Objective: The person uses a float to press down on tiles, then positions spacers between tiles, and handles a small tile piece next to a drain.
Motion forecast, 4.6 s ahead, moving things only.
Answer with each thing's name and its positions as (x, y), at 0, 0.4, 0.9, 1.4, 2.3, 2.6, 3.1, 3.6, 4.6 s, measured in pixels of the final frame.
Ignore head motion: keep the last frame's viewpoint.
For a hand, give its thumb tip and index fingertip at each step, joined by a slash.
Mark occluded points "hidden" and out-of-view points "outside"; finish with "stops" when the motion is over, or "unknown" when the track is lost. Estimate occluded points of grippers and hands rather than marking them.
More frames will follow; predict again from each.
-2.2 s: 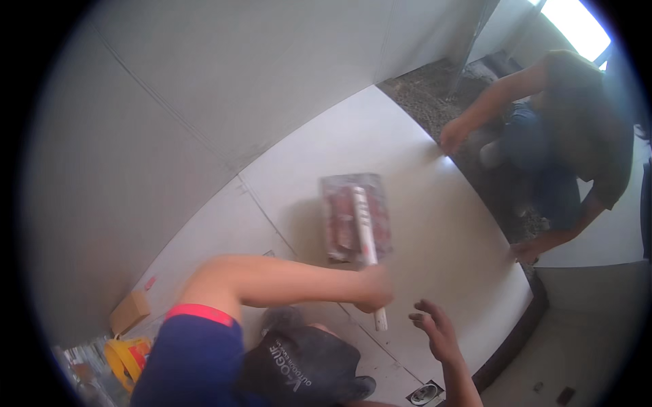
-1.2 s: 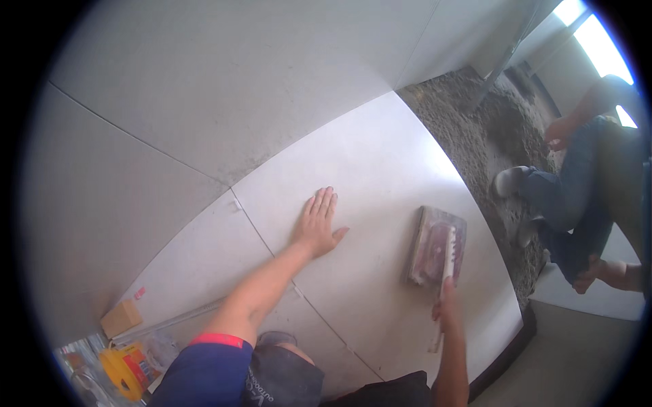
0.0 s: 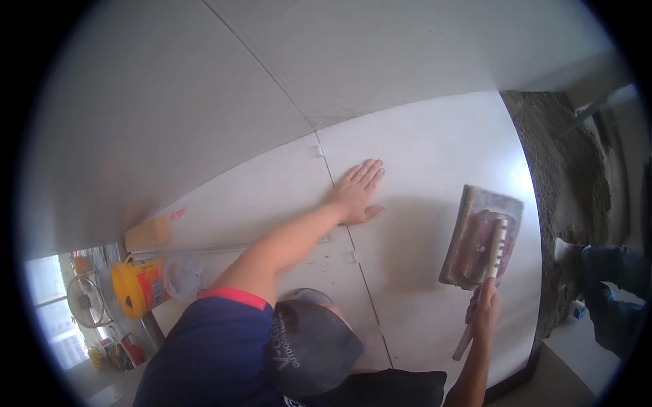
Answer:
red rubber tile float with white handle: (484, 241) (452, 247) (505, 234) (468, 209) (474, 238) (466, 255) (526, 350) (487, 344) (462, 338)
right hand: (492, 278)/(477, 296) (457, 272)/(444, 294) (489, 277)/(473, 283) (476, 230)/(461, 252) (489, 272)/(474, 287) (464, 279)/(448, 293) (522, 354)/(506, 349) (469, 363)/(460, 359) (452, 351)/(431, 347)

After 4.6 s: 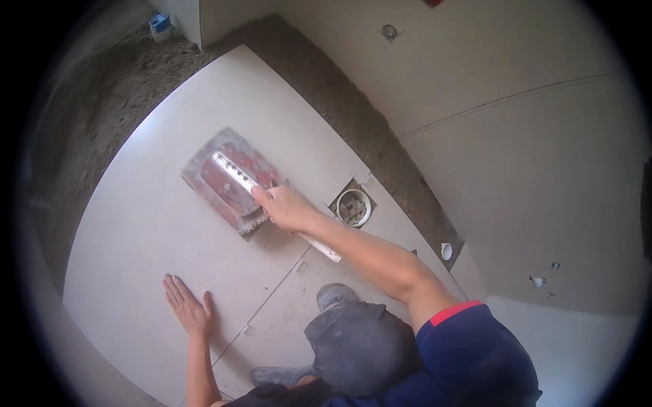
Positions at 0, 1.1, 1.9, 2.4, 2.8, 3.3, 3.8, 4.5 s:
red rubber tile float with white handle: (234, 183) (220, 184) (236, 158) (230, 166) (250, 188) (278, 185) (257, 202) (239, 279)
left hand: (203, 292)/(173, 278) (225, 313)/(179, 297) (238, 308)/(193, 292) (230, 316)/(184, 300) (226, 315)/(182, 300) (227, 316)/(185, 300) (174, 347)/(151, 353) (201, 342)/(175, 351)
right hand: (255, 190)/(273, 213) (255, 194)/(273, 216) (253, 155)/(269, 176) (253, 171)/(269, 190) (277, 201)/(292, 222) (307, 216)/(318, 232) (294, 208)/(309, 230) (268, 270)/(285, 262)

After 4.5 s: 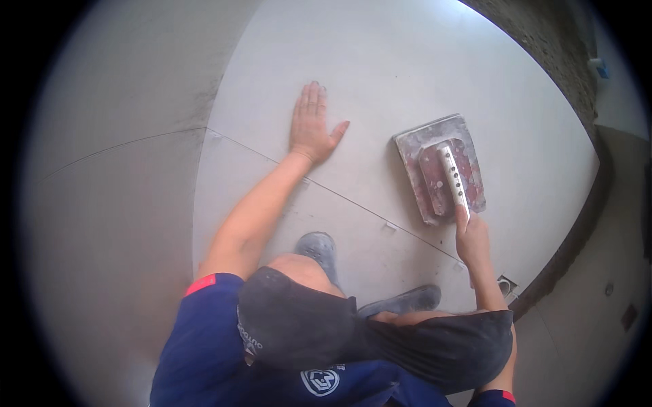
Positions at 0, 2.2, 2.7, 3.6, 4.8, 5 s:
red rubber tile float with white handle: (442, 171) (377, 109) (494, 138) (498, 199) (493, 236) (505, 228)
left hand: (347, 122)/(325, 88) (327, 155)/(317, 127) (309, 145)/(300, 117) (402, 209)/(418, 164) (395, 230)/(420, 189) (395, 229)/(418, 187)
right hand: (466, 209)/(467, 223) (405, 124)/(408, 151) (490, 188)/(468, 196) (498, 219)/(472, 229) (489, 258)/(470, 260) (492, 267)/(474, 270)

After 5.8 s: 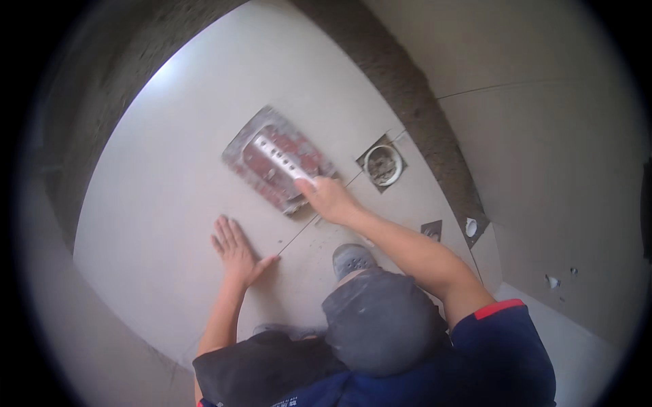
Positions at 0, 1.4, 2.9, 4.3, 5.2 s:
red rubber tile float with white handle: (278, 163) (276, 98) (287, 68) (266, 80) (261, 54)
left hand: (276, 256)/(229, 221) (233, 228)/(183, 202) (203, 180)/(163, 151) (245, 223)/(196, 180) (154, 266)/(127, 267)
right hand: (299, 180)/(314, 195) (303, 107)/(313, 132) (315, 85)/(325, 115) (300, 97)/(311, 131) (310, 89)/(318, 118)

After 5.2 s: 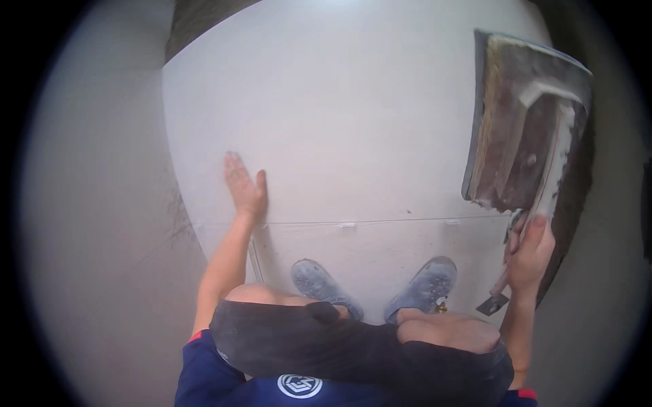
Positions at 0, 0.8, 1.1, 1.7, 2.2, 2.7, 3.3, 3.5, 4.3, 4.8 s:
red rubber tile float with white handle: (526, 130) (380, 151) (375, 153) (330, 157) (327, 165) (295, 104) (270, 76) (356, 99) (486, 119) (489, 127)
left hand: (266, 169)/(237, 151) (271, 174)/(244, 156) (268, 191)/(237, 186) (288, 197)/(262, 191) (288, 180)/(259, 173) unknown
right hand: (533, 209)/(515, 223) (409, 176)/(427, 192) (419, 172)/(431, 197) (375, 198)/(395, 205) (351, 173)/(372, 191) (314, 100)/(335, 123) (302, 86)/(327, 111) (373, 103)/(387, 128) (505, 135)/(493, 153) (517, 142)/(503, 162)

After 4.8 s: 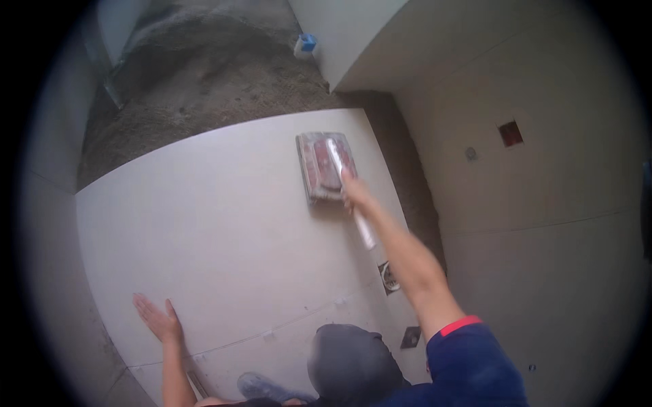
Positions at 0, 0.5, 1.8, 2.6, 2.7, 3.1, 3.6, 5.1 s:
red rubber tile float with white handle: (327, 168) (325, 190) (338, 214) (325, 229) (340, 231) (328, 241) (343, 247) (337, 254)
left hand: (167, 300)/(141, 293) (159, 294)/(136, 288) (152, 300)/(129, 293) (311, 322)/(277, 289) (312, 323)/(282, 290) (318, 354)/(319, 327) (308, 325)/(286, 291) (305, 324)/(283, 290)
right hand: (355, 166)/(351, 189) (351, 202)/(347, 230) (367, 241)/(364, 267) (368, 263)/(365, 276) (368, 267)/(365, 277) (353, 262)/(350, 275) (370, 275)/(364, 290) (421, 261)/(415, 258)

